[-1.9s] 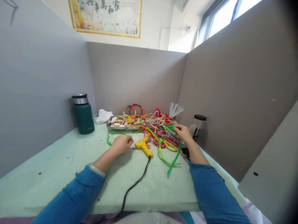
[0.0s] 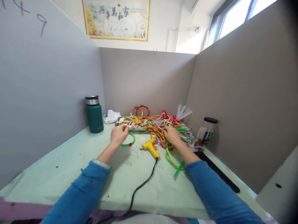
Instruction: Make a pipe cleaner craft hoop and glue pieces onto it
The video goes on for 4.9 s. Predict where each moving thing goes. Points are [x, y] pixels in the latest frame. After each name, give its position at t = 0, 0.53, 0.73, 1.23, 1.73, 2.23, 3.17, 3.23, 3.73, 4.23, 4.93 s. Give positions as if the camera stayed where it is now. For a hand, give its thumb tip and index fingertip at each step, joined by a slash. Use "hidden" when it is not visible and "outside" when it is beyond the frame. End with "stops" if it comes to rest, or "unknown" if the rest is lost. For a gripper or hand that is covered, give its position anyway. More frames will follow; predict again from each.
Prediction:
pink pipe cleaner: hidden hidden [157, 124] [167, 100] [148, 134] [147, 132] [147, 138] [147, 137] [146, 143] [147, 144] [146, 131]
green pipe cleaner: [180, 168] [180, 168] [180, 168] [180, 168] [180, 168] [180, 168] [180, 168] [180, 168] [180, 168] [180, 168] [193, 175]
left hand: [128, 127]/[128, 129] [130, 129]/[130, 131] [130, 128]/[130, 130] [135, 128]/[135, 132] [148, 136]/[148, 135] [142, 130]/[145, 131] [143, 132]/[144, 133] [143, 132]/[143, 133] [143, 134]/[140, 134] [143, 136]/[140, 134] [137, 129]/[136, 130]
right hand: [164, 130]/[163, 131] [157, 130]/[152, 126] [160, 128]/[159, 128] [168, 112]/[166, 114] [155, 139]/[152, 136] [158, 137]/[155, 137] [159, 137]/[157, 137] [159, 138]/[157, 138] [175, 139]/[176, 139] [177, 141]/[177, 138] [175, 132]/[176, 129]

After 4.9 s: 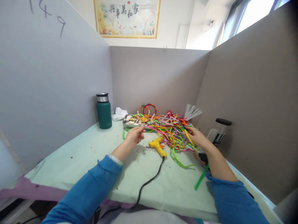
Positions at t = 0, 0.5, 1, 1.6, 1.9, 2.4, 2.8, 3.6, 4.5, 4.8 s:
pink pipe cleaner: [154, 129] [160, 136] [166, 145] [181, 151] [166, 126] [155, 124] [152, 138] [150, 136] [153, 134] [153, 135]
yellow and red scissors: [190, 136] [173, 138] [178, 136] [173, 142] [172, 139] [168, 143] [162, 145] [173, 142] [182, 146] [182, 146]
green pipe cleaner: [203, 176] [210, 159] stops
left hand: [144, 127]/[144, 128] [151, 133]/[151, 134] [157, 141]/[157, 143] [158, 140]/[159, 139] [154, 134]/[153, 135] [151, 131]/[150, 132] [156, 135]/[154, 139] [153, 132]/[150, 135] [151, 135]/[152, 134] [150, 136]/[152, 136]
right hand: [183, 132]/[184, 129] [166, 134]/[168, 132] [170, 134]/[170, 129] [166, 143]/[174, 147] [167, 133]/[164, 136] [161, 143]/[158, 136] [156, 145]/[154, 139] [171, 139]/[172, 136] [156, 137]/[155, 139] [155, 138]/[155, 141]

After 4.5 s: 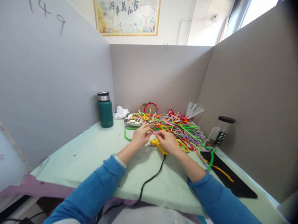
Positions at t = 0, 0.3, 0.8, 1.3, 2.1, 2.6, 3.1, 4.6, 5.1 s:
left hand: [152, 133]/[154, 132] [152, 134]/[153, 134] [151, 135]/[151, 137] [154, 134]/[154, 135] [152, 136]/[153, 137] [153, 135]/[153, 136] [154, 134]/[153, 134] [157, 137]/[155, 138] [158, 135]/[155, 137]

